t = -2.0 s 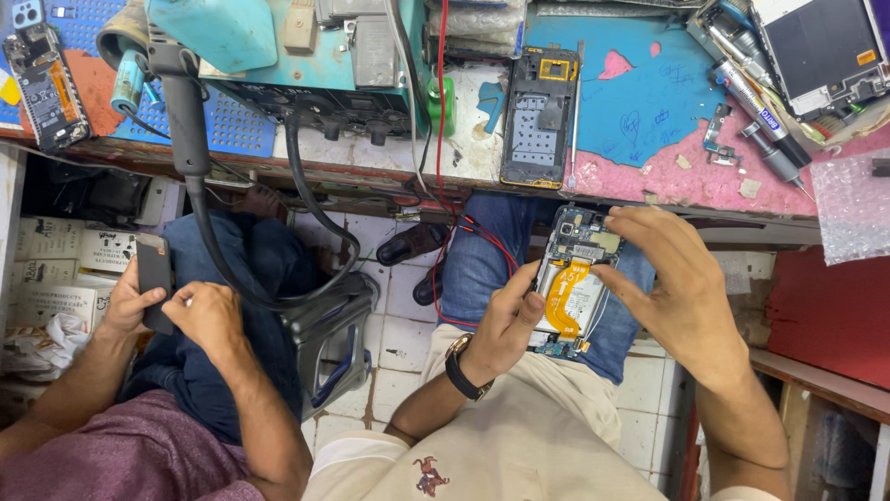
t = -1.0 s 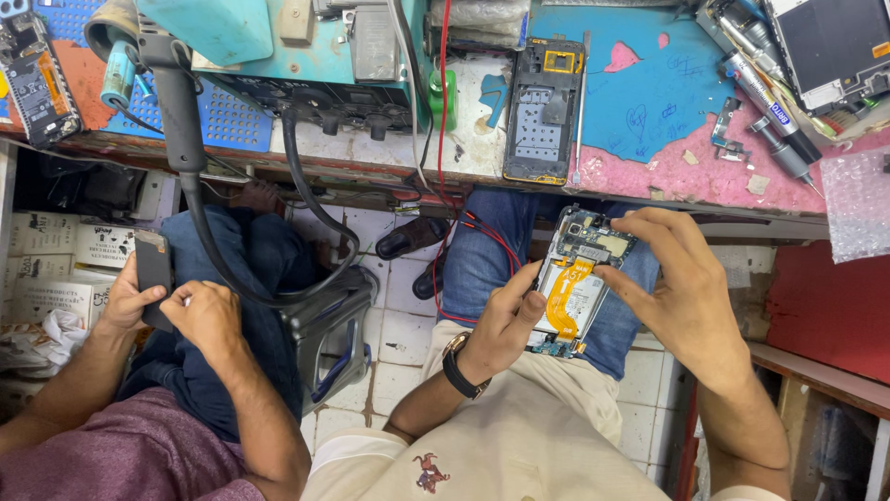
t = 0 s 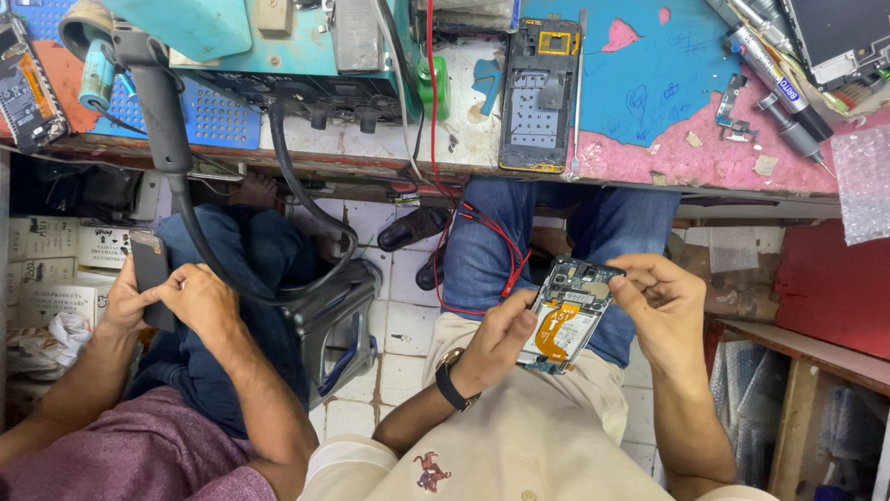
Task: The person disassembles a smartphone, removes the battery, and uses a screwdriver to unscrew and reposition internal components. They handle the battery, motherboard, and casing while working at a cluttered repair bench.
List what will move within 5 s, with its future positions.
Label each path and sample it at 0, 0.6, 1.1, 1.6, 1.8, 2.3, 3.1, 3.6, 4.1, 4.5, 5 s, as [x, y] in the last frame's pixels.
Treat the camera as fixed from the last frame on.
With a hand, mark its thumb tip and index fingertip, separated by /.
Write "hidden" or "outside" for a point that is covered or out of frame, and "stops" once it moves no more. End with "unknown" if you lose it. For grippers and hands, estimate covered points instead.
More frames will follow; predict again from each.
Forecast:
opened smartphone with orange flex cable: [569, 313] [558, 322] [560, 320] [565, 307] [603, 263] [637, 148] [641, 108] [636, 99] [647, 87] [630, 118] [632, 120]
precision screwdriver: [791, 131] [791, 131] [791, 131] [791, 131] [791, 131] [791, 131] [779, 108] [819, 56] [781, 54] [791, 56] [777, 39]
left hand: [533, 313]/[554, 301] [541, 284]/[549, 279] [542, 287]/[553, 274] [542, 275]/[555, 260] [575, 259]/[577, 215] [619, 226]/[614, 175] [634, 209]/[659, 166] [641, 197]/[653, 126] [652, 148]/[661, 102] [663, 67]/[663, 68] [666, 67]/[659, 69]
right hand: [613, 280]/[612, 262] [602, 287]/[595, 268] [602, 277]/[590, 267] [601, 273]/[594, 257] [638, 224]/[633, 201] [670, 100]/[685, 77] [794, 140]/[812, 107] [797, 83]/outside [755, 64]/[829, 16] [765, 61]/[853, 15] [755, 63]/[858, 30]

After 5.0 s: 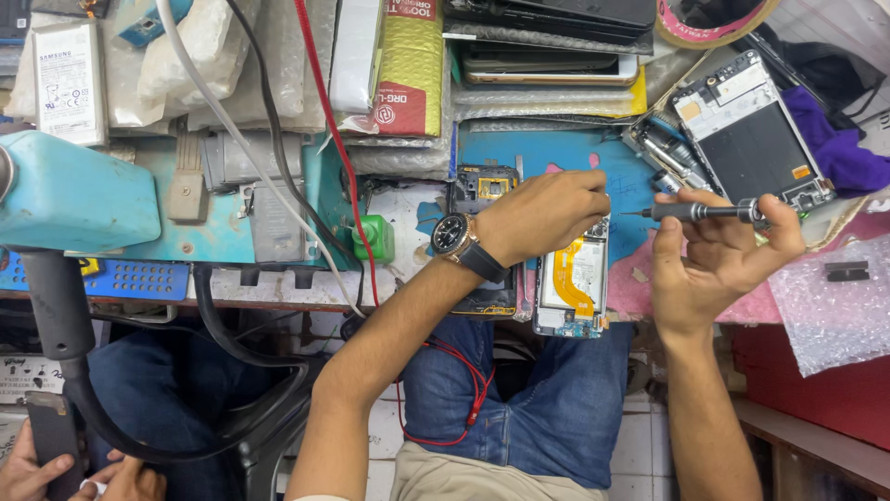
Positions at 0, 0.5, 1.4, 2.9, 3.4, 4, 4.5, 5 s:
precision screwdriver: [699, 212] [698, 208] [696, 215] [656, 219] [663, 218] [664, 226] [660, 223] [683, 239]
left hand: [601, 221]/[594, 218] [612, 233]/[599, 223] [602, 225]/[597, 222] [598, 220]/[588, 223] [597, 221]/[590, 223] [574, 192]/[573, 188] [566, 192]/[568, 187] [560, 193]/[565, 189]
right hand: [682, 228]/[770, 223] [670, 216]/[752, 199] [668, 226]/[757, 201] [665, 241]/[701, 206] [635, 229]/[707, 203] [637, 233]/[701, 216] [652, 230]/[700, 217] [682, 236]/[742, 222]

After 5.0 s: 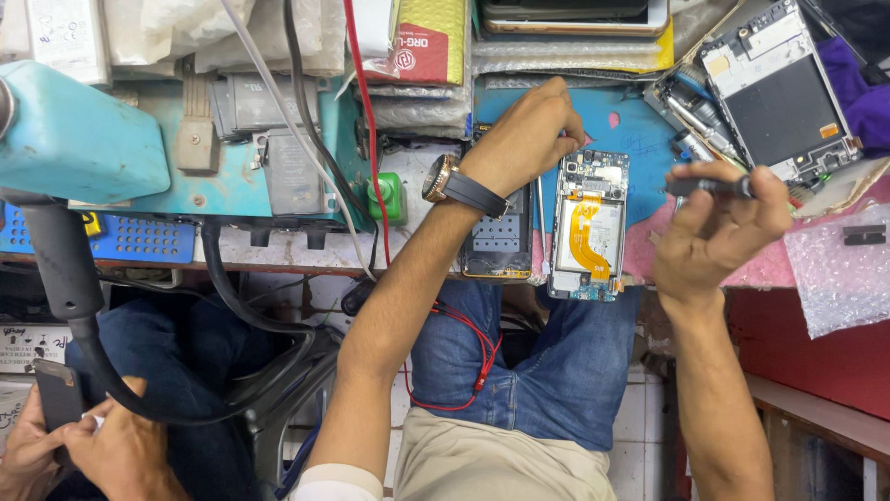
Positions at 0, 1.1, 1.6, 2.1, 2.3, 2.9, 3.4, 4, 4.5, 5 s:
opened smartphone with orange flex cable: [590, 224] [594, 220] [593, 222] [592, 211] [594, 198] stops
precision screwdriver: [706, 186] hidden hidden [625, 260] [635, 241] [636, 230] [640, 293] [610, 293] [613, 292] [624, 307]
left hand: [575, 146]/[580, 142] [583, 140]/[585, 137] [581, 141]/[586, 143] [583, 128]/[587, 131] [591, 147]/[585, 124] [587, 151]/[586, 112] stops
right hand: [705, 183]/[771, 166] [555, 256]/[580, 186] [563, 267]/[587, 192] [581, 296]/[623, 226] [582, 283]/[632, 208] [585, 280]/[644, 200] [595, 278]/[627, 245] [589, 277]/[615, 243] [594, 283]/[621, 243] [590, 282]/[625, 244]

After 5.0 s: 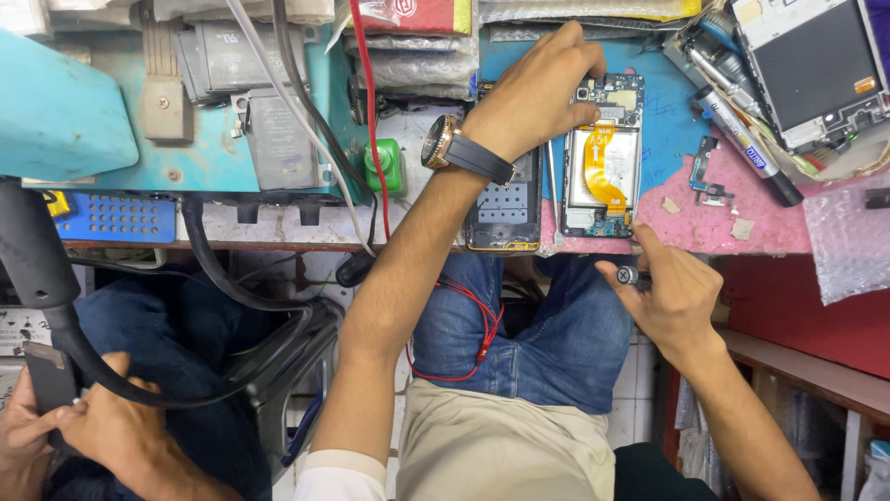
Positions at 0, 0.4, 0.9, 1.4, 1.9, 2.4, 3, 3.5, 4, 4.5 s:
opened smartphone with orange flex cable: [602, 156] [601, 156] [614, 162] [610, 160] [609, 166] [610, 160] [615, 141] [609, 149] stops
precision screwdriver: [633, 277] [620, 266] [631, 277] [620, 278] [622, 280] [619, 274] [614, 245] [604, 257] [623, 243] [663, 241]
left hand: [596, 119]/[594, 77] [608, 117]/[604, 74] [607, 205]/[653, 131] [607, 204]/[648, 135] [606, 210]/[641, 144] [608, 202]/[647, 137] [617, 170]/[640, 136] [620, 194]/[631, 156] [622, 188]/[634, 159] [613, 190]/[649, 136]
right hand: [597, 251]/[635, 211] [603, 254]/[632, 217] [601, 266]/[636, 220] [608, 257]/[631, 223] [608, 260]/[632, 220] [625, 255]/[621, 224] [637, 235]/[617, 201] [632, 230]/[623, 193] [609, 224]/[629, 195] [623, 223]/[645, 200]

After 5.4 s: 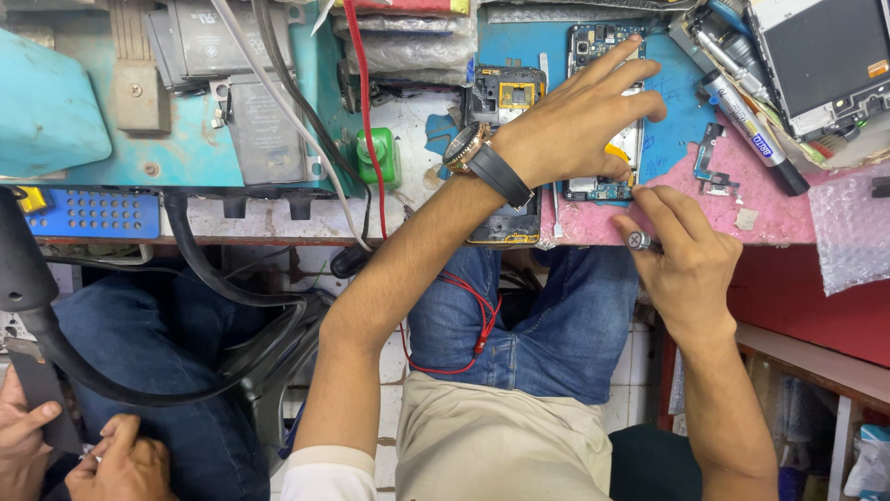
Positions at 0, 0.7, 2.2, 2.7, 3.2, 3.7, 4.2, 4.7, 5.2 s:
precision screwdriver: [644, 242] [649, 233] [656, 150] [653, 179] [784, 92] [728, 108] [721, 109] [711, 111] [704, 109]
left hand: [616, 178]/[654, 119] [612, 185]/[689, 71] [612, 176]/[654, 41] [625, 175]/[655, 53] [621, 183]/[640, 58] stops
right hand: [613, 220]/[638, 190] [610, 231]/[640, 178] [609, 188]/[649, 79] [623, 194]/[676, 89] [732, 107]/[765, 88] [704, 95]/[765, 90] [691, 92]/[736, 99] [684, 103]/[725, 119] [683, 104]/[718, 122]

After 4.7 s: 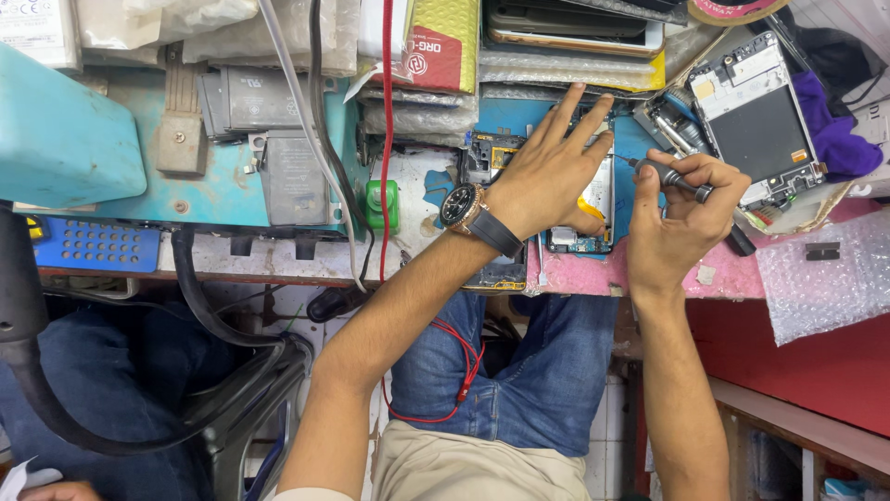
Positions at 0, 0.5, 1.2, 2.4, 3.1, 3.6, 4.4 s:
precision screwdriver: [669, 175] [664, 174] [651, 179] [657, 179] [652, 184] [736, 203] [643, 189]
left hand: [592, 236]/[606, 134] [593, 235]/[605, 134] [593, 235]/[604, 135] [592, 232]/[604, 134] [588, 231]/[604, 137] [611, 177]/[609, 118] [572, 109]/[571, 92]
right hand: [646, 168]/[681, 183] [646, 169]/[676, 185] [634, 173]/[662, 188] [642, 171]/[671, 192] [630, 179]/[656, 196] [696, 188]/[811, 171] [575, 260]/[613, 208]

